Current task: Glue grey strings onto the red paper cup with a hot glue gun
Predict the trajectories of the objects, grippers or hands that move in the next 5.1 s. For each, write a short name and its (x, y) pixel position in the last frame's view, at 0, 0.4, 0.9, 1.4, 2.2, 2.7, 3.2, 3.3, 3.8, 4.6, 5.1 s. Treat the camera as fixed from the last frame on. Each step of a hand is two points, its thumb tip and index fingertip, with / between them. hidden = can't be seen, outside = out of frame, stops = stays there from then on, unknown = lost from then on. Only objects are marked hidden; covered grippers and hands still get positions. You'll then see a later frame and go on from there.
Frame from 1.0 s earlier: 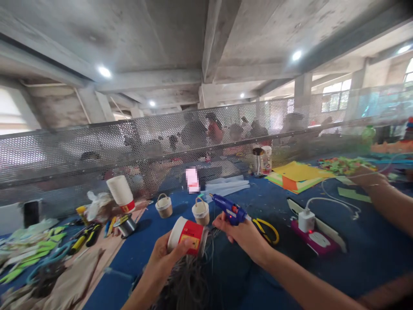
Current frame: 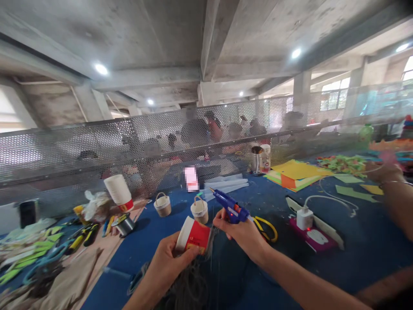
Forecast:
red paper cup: (195, 236) (196, 238) (196, 239) (197, 238) (198, 239) (198, 237) (183, 225) (181, 222) (174, 219) stops
blue hot glue gun: (231, 208) (229, 208) (227, 210) (225, 210) (224, 211) (225, 210) (222, 216) (218, 223) (214, 229) stops
grey string: (212, 236) (213, 236) (213, 238) (213, 239) (212, 241) (212, 239) (199, 235) (196, 233) (191, 228) stops
left hand: (201, 247)/(200, 247) (200, 248)/(200, 250) (201, 250)/(199, 251) (200, 242)/(201, 245) (201, 241)/(201, 230) (202, 243)/(201, 229) (190, 230)/(187, 226) (188, 228)/(185, 224) (182, 225)/(178, 221) (181, 225)/(177, 221) (184, 226)/(179, 221)
right hand: (214, 219)/(223, 222) (214, 221)/(221, 224) (212, 225)/(221, 224) (212, 224)/(218, 224) (213, 228)/(217, 225) (213, 225)/(218, 224) (211, 226)/(213, 226) (211, 231)/(215, 219) (205, 243)/(209, 243) (206, 241)/(213, 246) (208, 240)/(211, 241)

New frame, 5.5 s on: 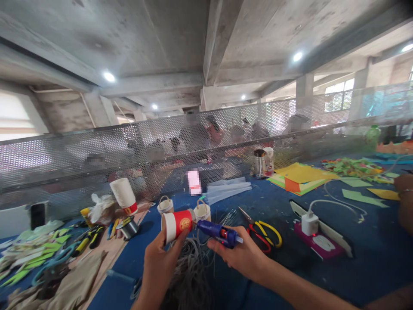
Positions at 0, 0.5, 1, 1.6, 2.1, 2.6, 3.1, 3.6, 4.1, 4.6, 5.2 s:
red paper cup: (179, 223) (180, 223) (181, 224) (182, 225) (183, 226) (185, 228) (180, 224) (178, 222) (178, 223) (182, 225) (199, 239)
blue hot glue gun: (217, 232) (219, 231) (221, 228) (222, 226) (223, 225) (223, 223) (221, 226) (218, 231) (228, 220) (222, 226) (230, 217)
grey string: (195, 232) (196, 232) (197, 233) (199, 233) (201, 233) (202, 234) (197, 232) (195, 231) (200, 231) (203, 239) (214, 239)
left hand: (187, 230)/(182, 225) (188, 231)/(185, 226) (188, 232)/(185, 226) (190, 237)/(190, 225) (190, 238)/(194, 225) (191, 240)/(198, 229) (188, 235)/(185, 224) (184, 230)/(181, 221) (186, 229)/(182, 226) (189, 232)/(184, 226) (206, 245)/(203, 245)
right hand: (210, 243)/(217, 248) (210, 240)/(218, 246) (212, 236)/(222, 247) (213, 235)/(226, 249) (212, 234)/(227, 248) (213, 233)/(225, 247) (212, 235)/(224, 249) (209, 241)/(225, 255) (213, 231)/(218, 237) (205, 245)/(217, 247) (220, 224)/(223, 224)

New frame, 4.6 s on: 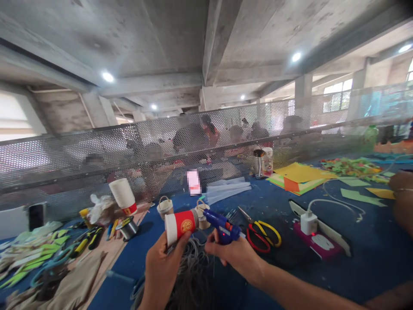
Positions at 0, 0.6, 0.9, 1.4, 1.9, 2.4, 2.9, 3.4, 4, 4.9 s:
red paper cup: (181, 225) (199, 239) stops
blue hot glue gun: (222, 226) (230, 217) (229, 216) (229, 215) stops
grey string: (203, 239) (214, 239) (216, 241) stops
left hand: (188, 233)/(184, 226) (206, 245)/(202, 245) (208, 247)/(206, 245) (208, 249)/(206, 245) (206, 251)/(205, 247) (199, 242)/(203, 245) (202, 243)/(204, 240) (201, 241)/(205, 241) (201, 240)/(204, 239) (200, 239)/(201, 240)
right hand: (205, 245)/(216, 247) (219, 224)/(222, 224) (218, 224)/(221, 222) (216, 222)/(221, 222) (216, 223)/(221, 223) (217, 224)/(221, 224) (218, 224)/(221, 224) (217, 226)/(221, 223) (217, 227)/(221, 224) (216, 228)/(219, 227)

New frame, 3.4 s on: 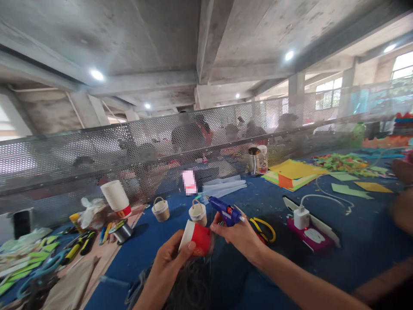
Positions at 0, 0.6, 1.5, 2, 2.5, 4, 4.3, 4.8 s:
red paper cup: (197, 239) (196, 239) (195, 240) (197, 239) (189, 228) (171, 224) stops
blue hot glue gun: (225, 210) (224, 211) (223, 211) (224, 211) (223, 214) (211, 233) stops
grey string: (212, 240) (211, 240) (210, 242) (211, 241) (205, 231) (188, 228) stops
left hand: (195, 241)/(200, 240) (195, 240)/(199, 239) (194, 239)/(196, 240) (195, 240)/(196, 244) (187, 234)/(189, 229) (173, 225)/(173, 220) stops
right hand: (212, 225)/(216, 222) (211, 226)/(215, 223) (211, 227)/(214, 225) (212, 225)/(216, 225) (209, 226)/(212, 226) (205, 242)/(215, 247) stops

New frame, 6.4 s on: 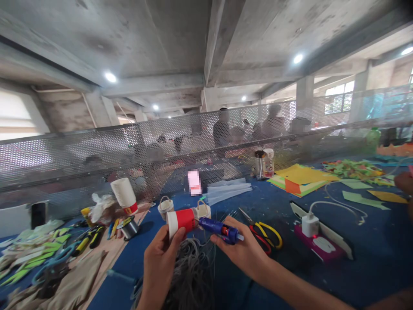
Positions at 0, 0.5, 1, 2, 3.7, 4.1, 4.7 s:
red paper cup: (182, 222) (183, 221) (184, 222) (179, 220) (203, 239) stops
blue hot glue gun: (220, 230) (222, 228) (223, 226) (217, 232) (229, 223) (228, 219) (229, 216)
grey string: (197, 228) (199, 227) (201, 227) (195, 227) (217, 241) stops
left hand: (185, 229)/(184, 228) (188, 231)/(186, 230) (188, 235)/(185, 236) (182, 228)/(181, 225) (204, 240)/(204, 238) (205, 242)/(205, 240) (207, 243)/(206, 241)
right hand: (215, 236)/(223, 241) (216, 233)/(227, 239) (216, 232)/(226, 237) (214, 240)/(225, 245) (219, 232)/(224, 223) (219, 226)/(223, 222) (218, 224)/(224, 220)

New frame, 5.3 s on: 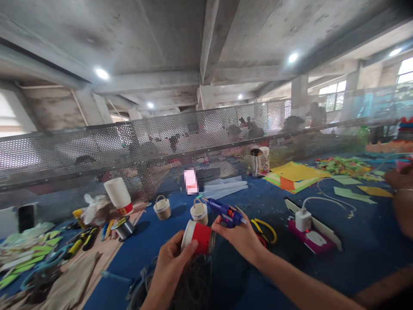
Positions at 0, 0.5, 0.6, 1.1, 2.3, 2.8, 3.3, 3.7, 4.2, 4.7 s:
red paper cup: (199, 238) (199, 238) (199, 238) (198, 240) (174, 222) stops
blue hot glue gun: (225, 212) (224, 213) (224, 213) (223, 215) (213, 232) (211, 234) (210, 234) (210, 234) (211, 233) (212, 231)
grey string: (212, 240) (213, 241) (213, 241) (212, 243) (189, 226) (188, 227) (187, 227) (187, 226) stops
left hand: (200, 239)/(199, 240) (202, 241)/(203, 235) (202, 241)/(203, 234) (201, 240)/(203, 236) (181, 227)/(179, 226) (179, 225)/(177, 221) (179, 225)/(175, 219) (179, 224)/(176, 219) (181, 226)/(178, 221) (182, 227)/(181, 223)
right hand: (214, 224)/(218, 222) (213, 224)/(218, 222) (212, 225)/(218, 222) (212, 227)/(219, 222) (206, 245)/(211, 244) (205, 245)/(217, 248) (205, 246)/(216, 249) (205, 244)/(217, 248) stops

